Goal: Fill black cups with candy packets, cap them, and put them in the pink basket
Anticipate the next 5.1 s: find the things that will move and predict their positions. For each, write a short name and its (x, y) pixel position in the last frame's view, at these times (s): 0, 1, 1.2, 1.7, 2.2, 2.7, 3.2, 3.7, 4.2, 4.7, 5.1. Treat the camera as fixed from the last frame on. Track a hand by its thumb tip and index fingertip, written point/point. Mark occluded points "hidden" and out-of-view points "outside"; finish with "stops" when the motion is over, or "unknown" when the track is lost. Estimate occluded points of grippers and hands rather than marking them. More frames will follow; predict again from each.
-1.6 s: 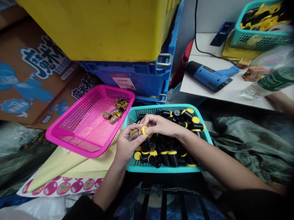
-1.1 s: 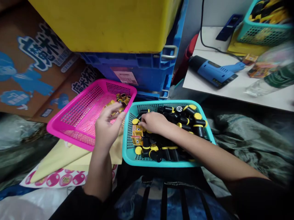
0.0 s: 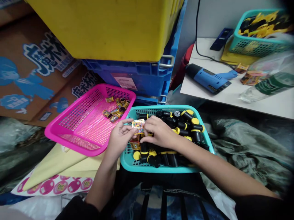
orange printed packet sleeve: (138, 125) (139, 125) (135, 123) (138, 129) (136, 124) (135, 128) (140, 126) (138, 131) (117, 122) hidden hidden
black cup with yellow cap: hidden hidden hidden (144, 137) (147, 120) (147, 124) (148, 124) (142, 130) (120, 121) hidden hidden
orange printed packet sleeve: hidden hidden hidden hidden hidden hidden hidden hidden (136, 134) (135, 134) (137, 123)
left hand: (138, 129)/(133, 120) (138, 123)/(132, 114) (134, 123)/(131, 120) (137, 128)/(136, 123) (132, 124)/(132, 122) (131, 123)/(130, 121) (137, 125)/(136, 121) (144, 134)/(141, 125) (127, 123)/(122, 115) (120, 121)/(121, 119) (137, 128)/(131, 118)
right hand: (139, 138)/(147, 136) (142, 118)/(147, 128) (145, 146)/(147, 138) (148, 143)/(143, 139) (150, 119)/(149, 115) (151, 119)/(149, 119) (149, 123)/(148, 120) (147, 128)/(139, 124) (139, 128)/(139, 129) (137, 134)/(138, 135) (145, 121)/(140, 118)

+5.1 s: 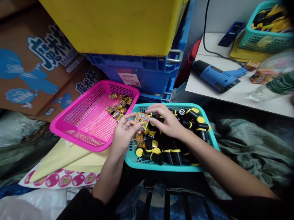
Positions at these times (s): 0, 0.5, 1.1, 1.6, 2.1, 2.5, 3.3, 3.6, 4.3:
orange printed packet sleeve: (142, 120) (145, 125) (135, 120) (139, 123) (141, 123) (141, 125) (145, 127) (147, 131) (143, 128)
black cup with yellow cap: hidden hidden hidden (155, 115) (151, 120) (146, 124) (147, 127) (149, 131) (147, 126)
left hand: (142, 125)/(136, 115) (148, 130)/(138, 109) (133, 119)/(132, 118) (135, 123)/(137, 122) (138, 121)/(139, 118) (148, 128)/(144, 119) (140, 132)/(144, 120) (141, 135)/(143, 126) (149, 130)/(144, 121)
right hand: (150, 118)/(145, 115) (147, 128)/(151, 130) (147, 147)/(148, 151) (156, 118)/(155, 111) (152, 120)/(152, 117) (150, 117)/(145, 116) (154, 119)/(143, 121) (157, 122)/(143, 123) (154, 121)/(145, 122)

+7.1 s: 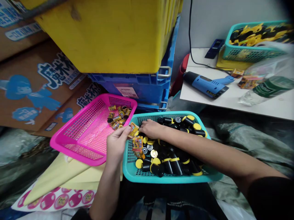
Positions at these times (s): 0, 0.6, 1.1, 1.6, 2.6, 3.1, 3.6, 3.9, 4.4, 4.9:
orange printed packet sleeve: (133, 130) (141, 134) (140, 135) (142, 139) (117, 130) (107, 127) stops
black cup with yellow cap: hidden (151, 121) (147, 130) (146, 138) (118, 129) (108, 125) stops
orange printed packet sleeve: hidden hidden hidden hidden (136, 143) (136, 131) (134, 126) (133, 129) (134, 132) (139, 134)
black cup with yellow cap: hidden hidden hidden hidden hidden hidden hidden hidden (149, 122) (146, 129)
left hand: (130, 128)/(130, 127) (138, 133)/(139, 129) (138, 132)/(140, 128) (150, 142)/(145, 132) (116, 127)/(102, 111) (121, 132)/(122, 130) (131, 124)/(127, 120) (131, 127)/(130, 123) (130, 132)/(130, 131) (136, 131)/(137, 129)
right hand: (145, 134)/(143, 133) (152, 122)/(154, 117) (149, 133)/(146, 127) (150, 128)/(137, 129) (137, 140)/(141, 137) (138, 132)/(138, 136) (139, 122)/(142, 129) (143, 149)/(140, 137) (151, 121)/(147, 118) (148, 129)/(147, 122)

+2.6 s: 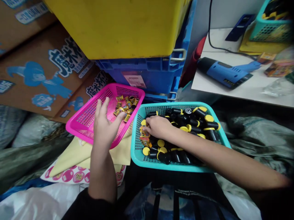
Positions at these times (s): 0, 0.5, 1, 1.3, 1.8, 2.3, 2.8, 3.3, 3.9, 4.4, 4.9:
orange printed packet sleeve: (125, 118) (116, 114) stops
black cup with yellow cap: (126, 117) (116, 113) stops
orange printed packet sleeve: (144, 131) (144, 119) (142, 113) (142, 117) (142, 120) (147, 121) (143, 124) (141, 124) hidden hidden hidden
black cup with yellow cap: hidden hidden hidden hidden (158, 110) (155, 117) (148, 122) (145, 123) hidden hidden hidden
orange printed packet sleeve: hidden hidden hidden hidden hidden hidden hidden hidden (144, 130) (145, 119) (141, 115)
left hand: (125, 113)/(110, 97) (130, 119)/(130, 118) (140, 111)/(136, 108) (139, 114)/(138, 111) (139, 119)/(138, 119) (145, 119)/(145, 117) (154, 125)/(148, 118) (143, 123)/(144, 117) (129, 114)/(124, 105) (145, 122)/(140, 114) (149, 118)/(141, 109)
right hand: (144, 128)/(148, 126) (146, 121)/(146, 125) (148, 109)/(151, 117) (150, 137)/(148, 126) (161, 108)/(156, 106) (158, 117)/(156, 110) (153, 117)/(145, 118) (157, 109)/(148, 115) (145, 128)/(148, 128) (150, 131)/(149, 128) (143, 114)/(153, 116)

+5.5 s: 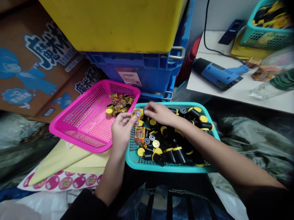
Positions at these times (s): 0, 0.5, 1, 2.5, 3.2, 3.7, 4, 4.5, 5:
orange printed packet sleeve: (137, 115) (142, 120) (138, 120) (136, 118) (136, 118) (138, 118) (140, 117) (138, 121) (137, 124)
black cup with yellow cap: hidden (149, 109) (150, 117) (149, 117) (149, 115) (150, 113) (149, 116) (143, 120) (141, 123)
left hand: (137, 116)/(132, 115) (139, 121)/(138, 116) (133, 118)/(135, 114) (141, 122)/(138, 113) (136, 118)/(135, 117) (133, 116)/(136, 114) (136, 118)/(138, 112) (147, 124)/(142, 114) (144, 124)/(141, 116)
right hand: (144, 115)/(144, 114) (152, 110)/(150, 105) (152, 112)/(152, 113) (152, 122)/(149, 113) (155, 116)/(150, 110) (155, 119)/(152, 109) (152, 119)/(148, 112) (151, 118)/(145, 112) (153, 108)/(142, 114)

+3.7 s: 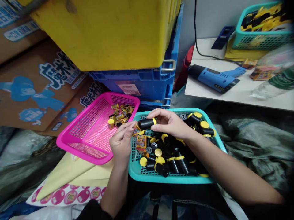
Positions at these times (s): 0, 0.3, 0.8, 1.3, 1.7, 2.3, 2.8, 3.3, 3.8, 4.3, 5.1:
orange printed packet sleeve: (136, 128) (138, 128) (136, 132) (136, 134) hidden hidden hidden hidden hidden hidden hidden
black cup with yellow cap: (147, 123) (146, 126) (141, 130) (140, 133) hidden hidden hidden hidden hidden hidden hidden
orange printed packet sleeve: hidden hidden hidden hidden (141, 141) (132, 127) (134, 123) (135, 127) (138, 128) (137, 129) (136, 135)
black cup with yellow cap: hidden hidden hidden hidden hidden hidden hidden (149, 114) (145, 126) (141, 128) (140, 133)
left hand: (131, 127)/(134, 124) (134, 129)/(135, 123) (145, 134)/(140, 125) (142, 134)/(139, 127) (113, 122)/(104, 113) (135, 129)/(129, 119) (133, 127)/(127, 115) (131, 128)/(133, 125) (134, 129)/(134, 122) (143, 134)/(139, 124) (145, 136)/(141, 128)
right hand: (151, 129)/(148, 119) (149, 130)/(145, 123) (147, 128)/(143, 123) (149, 119)/(140, 124) (140, 139)/(145, 136) (134, 127)/(137, 130) (146, 121)/(147, 120) (149, 117)/(148, 111) (148, 126)/(146, 122) (143, 131)/(143, 123) (142, 129)/(138, 127)

